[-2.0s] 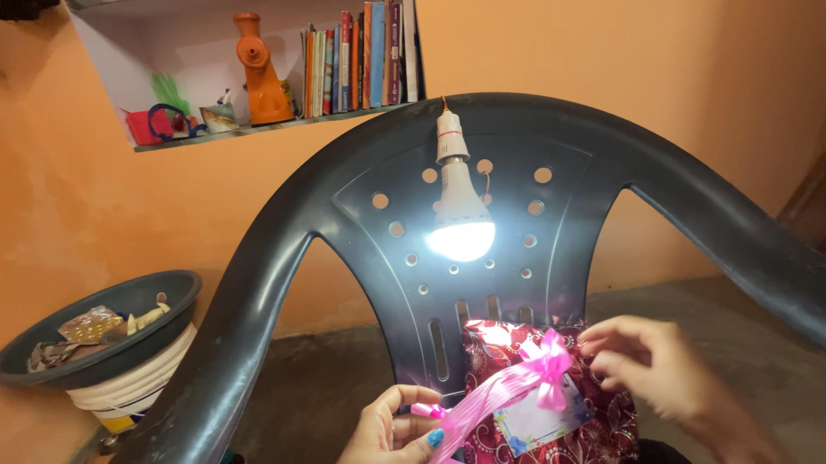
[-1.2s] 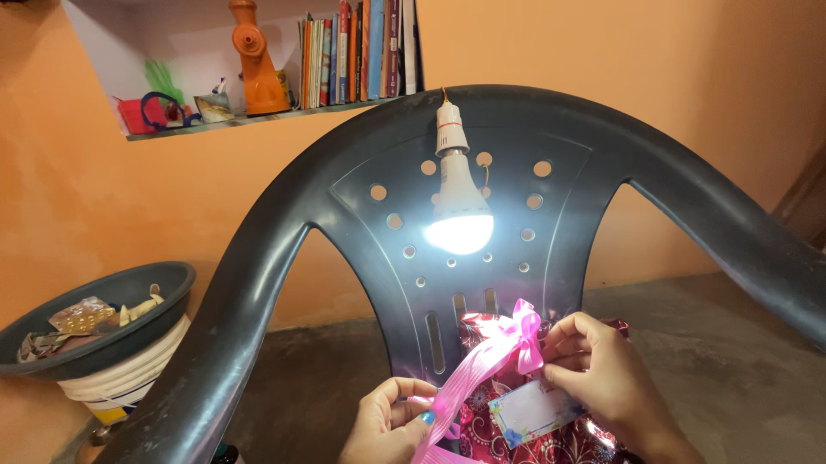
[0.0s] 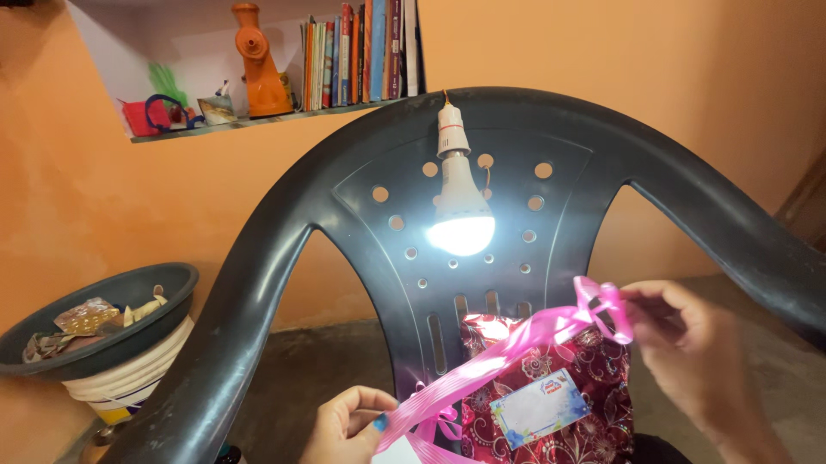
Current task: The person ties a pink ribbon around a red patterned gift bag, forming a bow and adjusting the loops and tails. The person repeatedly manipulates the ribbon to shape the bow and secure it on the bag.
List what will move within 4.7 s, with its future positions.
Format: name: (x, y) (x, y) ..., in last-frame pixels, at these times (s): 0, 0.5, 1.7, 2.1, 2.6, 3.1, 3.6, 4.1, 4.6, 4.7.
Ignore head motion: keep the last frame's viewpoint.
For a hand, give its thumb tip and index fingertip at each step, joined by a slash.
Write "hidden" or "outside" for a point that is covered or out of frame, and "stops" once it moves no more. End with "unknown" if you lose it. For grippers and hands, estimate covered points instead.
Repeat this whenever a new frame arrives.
wide pink pull-bow ribbon: (503, 354) (488, 377) (434, 379) (427, 381) (455, 405) (471, 396) (440, 376) (448, 388) (455, 385) (458, 396)
left hand: (379, 426)/(390, 409) (346, 429)/(337, 400) (422, 369)/(405, 307) (376, 361)/(329, 319) (421, 368)/(420, 349) (444, 371)/(427, 337) (430, 383)/(418, 341) (442, 365)/(438, 351) (461, 376)/(437, 351) (455, 381)/(439, 349)
right hand: (626, 314)/(619, 298) (642, 306)/(637, 293) (436, 383)/(421, 385) (464, 410)/(457, 405) (471, 420)/(463, 424) (494, 422)/(489, 430) (504, 401)/(492, 394) (487, 430)/(501, 395) (484, 433)/(506, 408) (490, 417)/(497, 391)

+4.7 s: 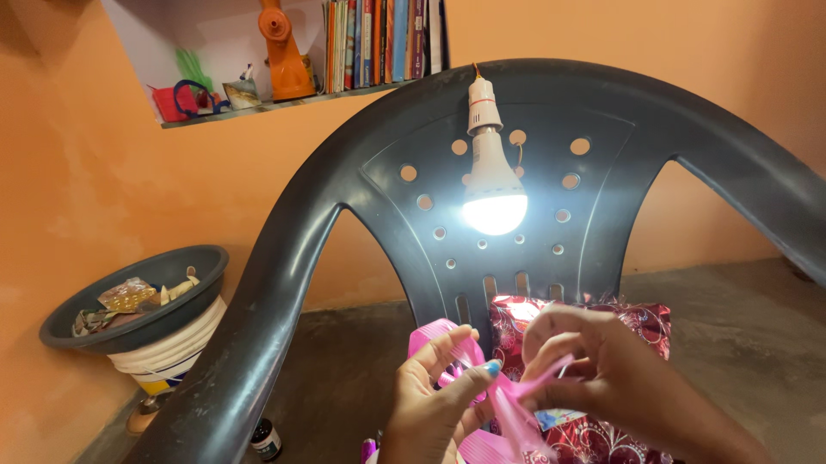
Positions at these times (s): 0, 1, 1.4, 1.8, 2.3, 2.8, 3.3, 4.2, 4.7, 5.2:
wide pink pull-bow ribbon: (490, 376) (479, 360) (478, 356) (471, 344) (475, 337) (479, 334) (462, 335) (448, 335) (440, 340) (438, 317)
left hand: (487, 361)/(469, 330) (491, 376)/(461, 309) (491, 380)/(463, 308) (498, 379)/(464, 304) (490, 366)/(463, 303) (482, 341)/(440, 309) (455, 334)/(433, 334) (439, 329)/(405, 354) (428, 327)/(395, 363) (449, 329)/(422, 329)
right hand: (525, 398)/(532, 372) (523, 382)/(522, 375) (519, 393)/(507, 384) (506, 398)/(498, 382) (517, 387)/(516, 377) (524, 384)/(521, 374) (511, 385)/(513, 382) (517, 418)/(521, 412) (516, 414)/(530, 412) (534, 417)/(540, 404)

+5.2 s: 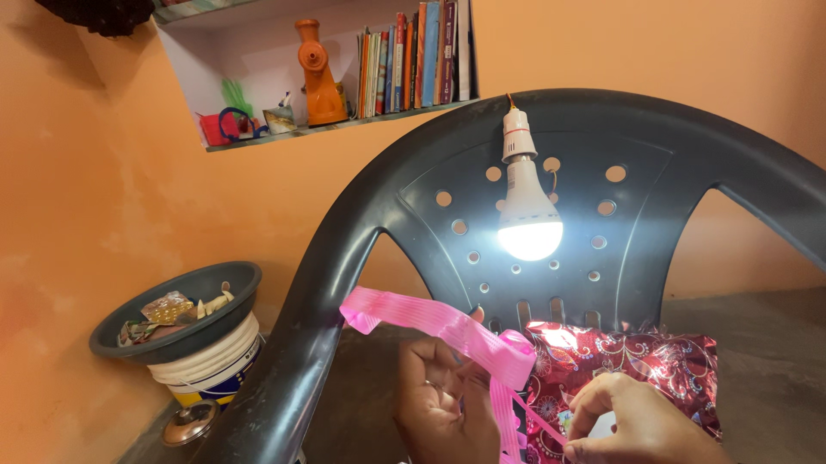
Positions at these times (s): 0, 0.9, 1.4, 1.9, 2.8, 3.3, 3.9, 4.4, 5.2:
wide pink pull-bow ribbon: (471, 342) (468, 336) (513, 362) (526, 394) (539, 353) (531, 365) (523, 354) (546, 367) (547, 363)
left hand: (485, 355)/(458, 355) (476, 351)/(437, 338) (519, 379)/(489, 355) (535, 412)/(521, 369) (533, 379)/(515, 382) (524, 394)/(518, 372) (508, 374)/(514, 383) (532, 364)/(530, 361) (531, 377)/(540, 374)
right hand: (572, 448)/(578, 434) (585, 449)/(592, 447) (590, 375)/(578, 362) (579, 391)/(565, 398) (551, 395)/(538, 386) (538, 392)/(534, 389) (534, 387)/(526, 378) (553, 369)/(544, 366) (589, 334)/(563, 340)

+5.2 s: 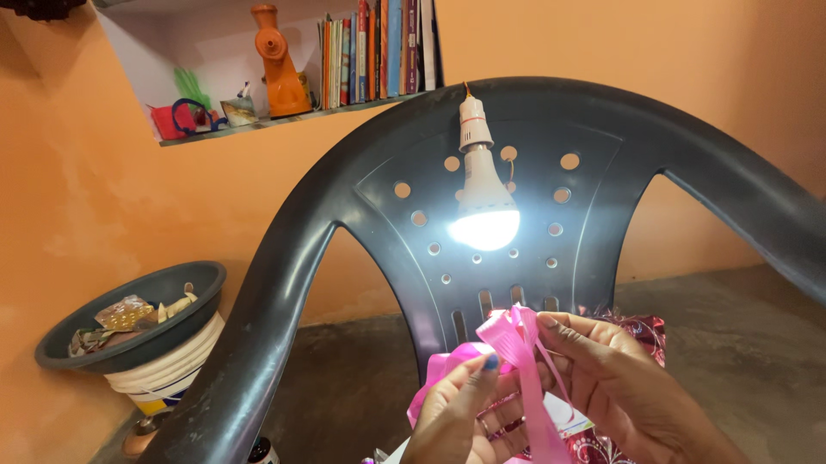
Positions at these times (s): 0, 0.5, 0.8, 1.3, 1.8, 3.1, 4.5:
wide pink pull-bow ribbon: (507, 348) (497, 343) (450, 346) (433, 333) (443, 328) (418, 334) (379, 337)
left hand: (491, 363)/(501, 359) (488, 361)/(462, 349) (444, 351)/(414, 365) (445, 346)/(415, 374) (464, 348)/(431, 370) (438, 359)/(343, 302) (392, 346)/(321, 327)
right hand: (545, 318)/(522, 325) (534, 329)/(517, 333) (540, 352)/(550, 344) (472, 406)/(478, 405) (476, 411)/(477, 413) (492, 441)/(485, 425) (605, 422)/(619, 406)

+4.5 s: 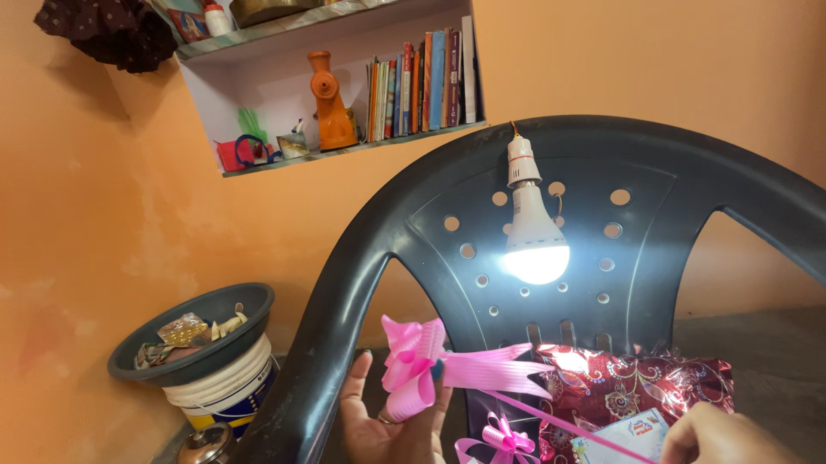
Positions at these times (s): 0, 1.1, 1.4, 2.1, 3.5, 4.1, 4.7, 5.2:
wide pink pull-bow ribbon: (423, 365) (515, 383) (513, 379) (499, 379) (516, 396) (558, 415) (558, 424) outside
left hand: (440, 376)/(370, 353) (509, 397)/(444, 353) (507, 409)/(439, 358) (452, 390)/(424, 364) (507, 424)/(469, 350) (537, 449)/(498, 357) outside/(491, 359) outside/(546, 401)
right hand: outside/(682, 452) (558, 429)/(545, 401) (549, 429)/(541, 397) (539, 427)/(539, 419) (611, 373)/(595, 357) (634, 367)/(626, 349) (633, 428)/(617, 406) (613, 462)/(590, 454)

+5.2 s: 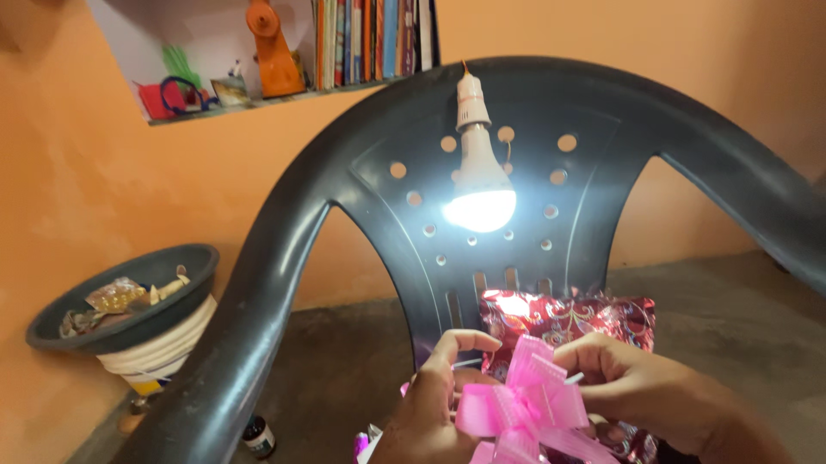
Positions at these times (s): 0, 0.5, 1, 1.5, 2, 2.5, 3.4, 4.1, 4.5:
wide pink pull-bow ribbon: (527, 406) (529, 398) (544, 388) (544, 363) (556, 345) (540, 343) (542, 346) (541, 343) (586, 370)
red patterned foil gift bag: (569, 379) (569, 379) (569, 379) (569, 379) (569, 379) (569, 379) (569, 379) (567, 377) (589, 355)
left hand: (493, 405)/(491, 347) (513, 397)/(510, 357) (523, 392)/(526, 357) (526, 366)/(535, 350) (528, 342)/(515, 339) (500, 340)/(483, 333) (478, 348)/(470, 348) (479, 352)/(484, 354) (477, 342)/(492, 337)
right hand: (549, 399)/(529, 393) (567, 402)/(562, 419) (581, 395)/(567, 407) (593, 354)/(593, 365) (602, 330)/(620, 341) (590, 333)/(608, 342) (637, 329)/(645, 344) (656, 340)/(647, 345) (694, 319)/(686, 322)

